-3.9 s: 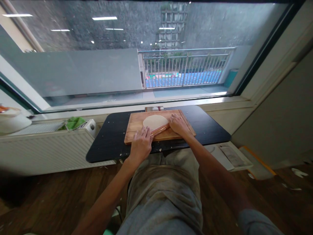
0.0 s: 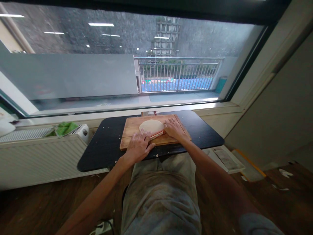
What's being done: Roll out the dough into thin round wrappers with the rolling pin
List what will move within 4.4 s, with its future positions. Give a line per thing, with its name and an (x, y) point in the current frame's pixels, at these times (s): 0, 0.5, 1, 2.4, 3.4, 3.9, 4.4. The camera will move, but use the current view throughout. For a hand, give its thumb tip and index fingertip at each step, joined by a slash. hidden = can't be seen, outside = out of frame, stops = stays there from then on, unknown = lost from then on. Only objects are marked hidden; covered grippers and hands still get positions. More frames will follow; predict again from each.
left hand: (154, 143)/(152, 134) (151, 138)/(149, 132) (152, 138)/(149, 132) (154, 137)/(150, 130) (154, 137)/(150, 129) (154, 136)/(150, 130) (151, 134)/(149, 130)
right hand: (166, 126)/(163, 125) (157, 120)/(157, 114) (164, 124)/(162, 118) (167, 126)/(164, 120) (164, 124)/(161, 123) (168, 128)/(168, 122) (166, 128)/(165, 125)

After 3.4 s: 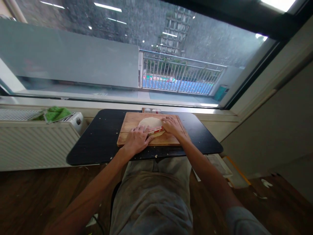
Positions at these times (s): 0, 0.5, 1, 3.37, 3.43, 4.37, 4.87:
left hand: (154, 136)/(150, 127) (153, 135)/(150, 128) (151, 132)/(149, 128) (145, 126)/(144, 126) (145, 126)/(144, 126) (152, 146)/(149, 134) (169, 151)/(165, 137)
right hand: (164, 124)/(161, 122) (168, 128)/(169, 122) (166, 128)/(165, 125) stops

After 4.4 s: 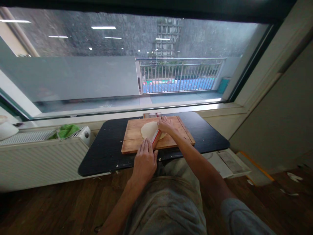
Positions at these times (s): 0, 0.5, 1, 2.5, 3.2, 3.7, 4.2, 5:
wooden rolling pin with red label: (156, 138) (158, 136) (159, 140) (155, 130) (156, 133) (158, 138) (156, 135) (157, 135)
left hand: (155, 150)/(151, 138) (172, 153)/(167, 139) (183, 161)/(186, 144) (144, 128)/(142, 129) (143, 130)/(144, 127) (144, 136)/(146, 133) (144, 130)/(145, 128) (145, 131)/(147, 130)

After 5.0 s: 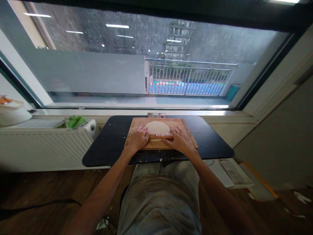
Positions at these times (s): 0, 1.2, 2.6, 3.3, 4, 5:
right hand: (163, 138)/(169, 127) (161, 140)/(161, 119) (161, 138)/(160, 126) (161, 138)/(158, 132) (160, 139)/(159, 132) (164, 133)/(162, 131)

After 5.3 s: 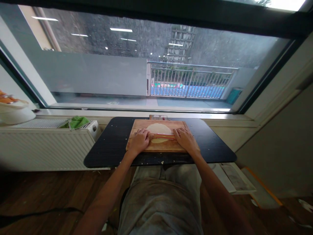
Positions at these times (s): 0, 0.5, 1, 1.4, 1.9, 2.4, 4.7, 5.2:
wooden rolling pin with red label: (161, 136) (161, 136) (159, 136) (160, 132) (160, 133) (162, 140) (158, 130) (159, 137)
left hand: (151, 134)/(150, 134) (145, 131)/(146, 132) (145, 130)/(146, 126) (147, 125)/(146, 121) (148, 128)/(149, 126) (149, 139)/(149, 134) (146, 122)/(145, 119) (146, 133)/(147, 131)
right hand: (174, 130)/(173, 133) (176, 132)/(172, 131) (173, 130)/(170, 126) (171, 123)/(171, 123) (171, 127)/(171, 120) (175, 139)/(172, 135) (168, 121)/(168, 117) (171, 134)/(168, 129)

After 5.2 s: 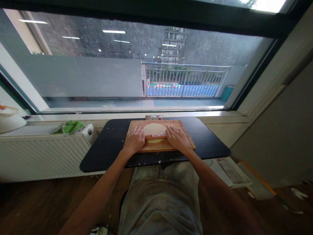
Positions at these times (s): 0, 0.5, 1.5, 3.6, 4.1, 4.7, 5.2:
left hand: (143, 134)/(144, 132) (145, 126)/(144, 123) (146, 126)/(145, 123) (160, 131)/(160, 126) (157, 132)/(160, 126) (158, 131)/(160, 123) (159, 127)/(160, 121)
right hand: (168, 133)/(165, 128) (167, 128)/(164, 123) (166, 129)/(165, 127) (166, 138)/(163, 136) (171, 135)/(166, 135) stops

